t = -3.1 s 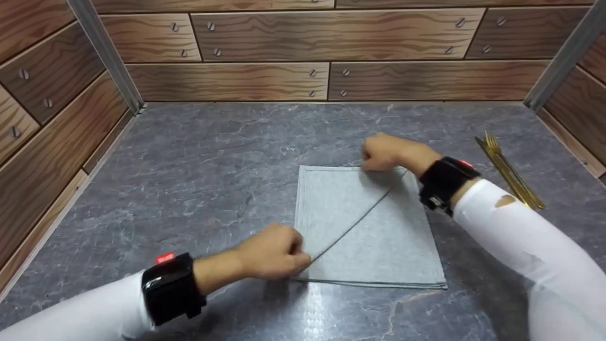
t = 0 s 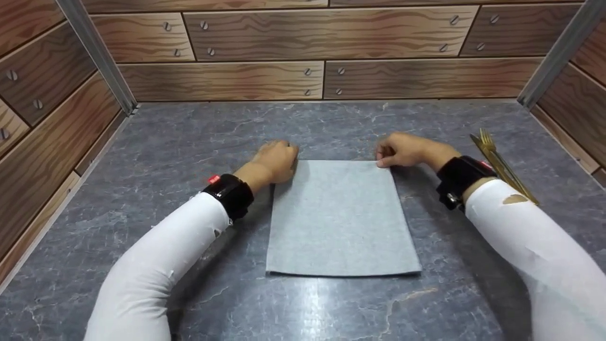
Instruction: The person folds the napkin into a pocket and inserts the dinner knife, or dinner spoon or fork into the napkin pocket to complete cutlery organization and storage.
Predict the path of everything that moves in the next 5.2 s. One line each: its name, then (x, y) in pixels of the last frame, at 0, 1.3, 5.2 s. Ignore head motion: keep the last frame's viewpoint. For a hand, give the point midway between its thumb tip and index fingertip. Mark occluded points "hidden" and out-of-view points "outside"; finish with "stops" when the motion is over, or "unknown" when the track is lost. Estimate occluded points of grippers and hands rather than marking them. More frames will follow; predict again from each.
left hand: (300, 168) (299, 270) (343, 193)

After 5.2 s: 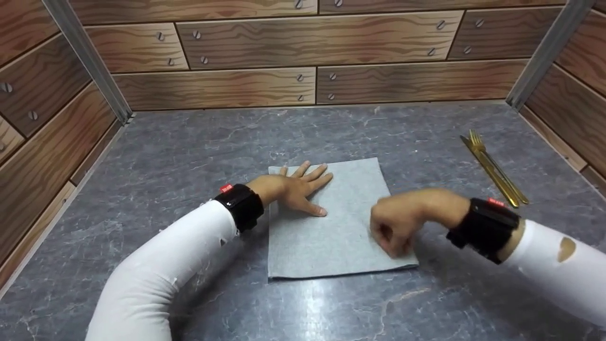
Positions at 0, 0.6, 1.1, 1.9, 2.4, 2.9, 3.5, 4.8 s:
light gray cloth napkin: (336, 218) (335, 216) (335, 214) (332, 202) (331, 208) (332, 196) stops
left hand: (337, 196) (319, 236) (307, 254) (308, 232) (291, 254) (290, 212) (284, 201) (283, 213)
right hand: (400, 253) (402, 262) (381, 256) (400, 262) (410, 253) (392, 207) (388, 203) (387, 203)

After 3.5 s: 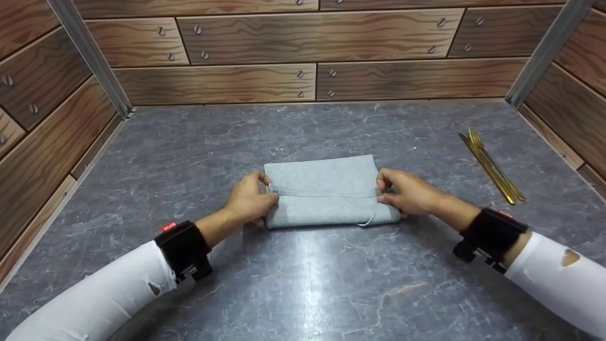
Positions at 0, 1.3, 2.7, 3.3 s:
left hand: (283, 197) (282, 208) (287, 204) (295, 191)

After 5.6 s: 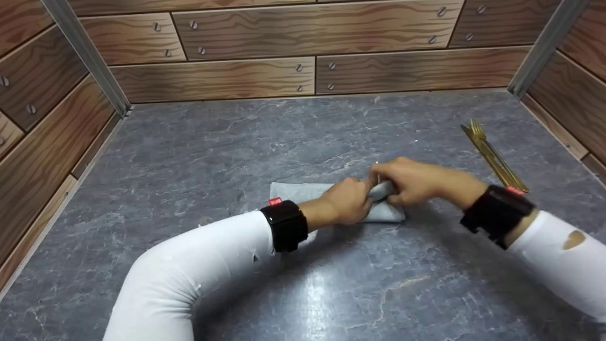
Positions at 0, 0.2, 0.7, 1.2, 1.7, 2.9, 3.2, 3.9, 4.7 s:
left hand: (373, 202) (372, 199) (377, 209) (385, 219) (386, 219) (359, 220) (307, 216) (298, 218) (298, 193)
right hand: (389, 194) (394, 191) (403, 207) (404, 212) (403, 206) (395, 200) (392, 177) (377, 213) (381, 204)

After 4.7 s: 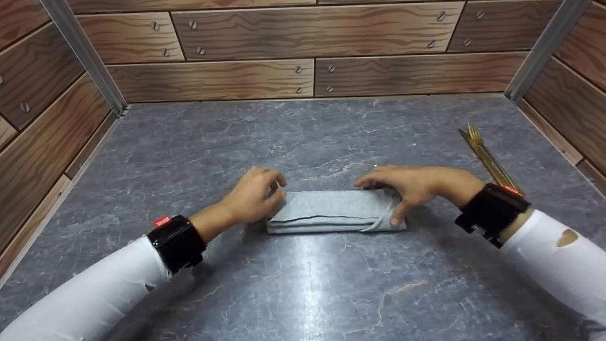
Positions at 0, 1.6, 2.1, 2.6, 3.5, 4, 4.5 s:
light gray cloth napkin: (336, 211) (325, 215) (331, 220) stops
gold fork: (493, 159) (493, 159) (493, 159) (493, 159) (493, 159) (490, 142) (487, 129)
left hand: (296, 196) (275, 235) (284, 197) (314, 197) (349, 284) stops

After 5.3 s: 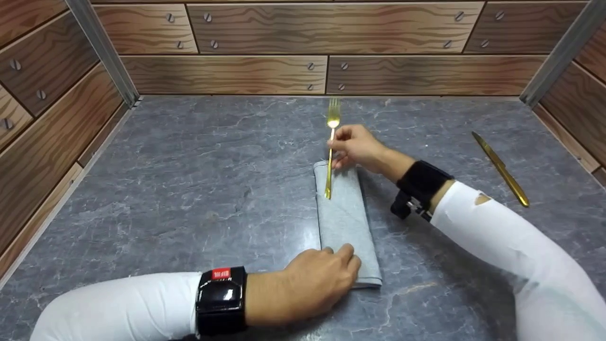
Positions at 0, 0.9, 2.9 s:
gold fork: (331, 149) (331, 180) (324, 189)
right hand: (337, 152) (334, 166) unknown

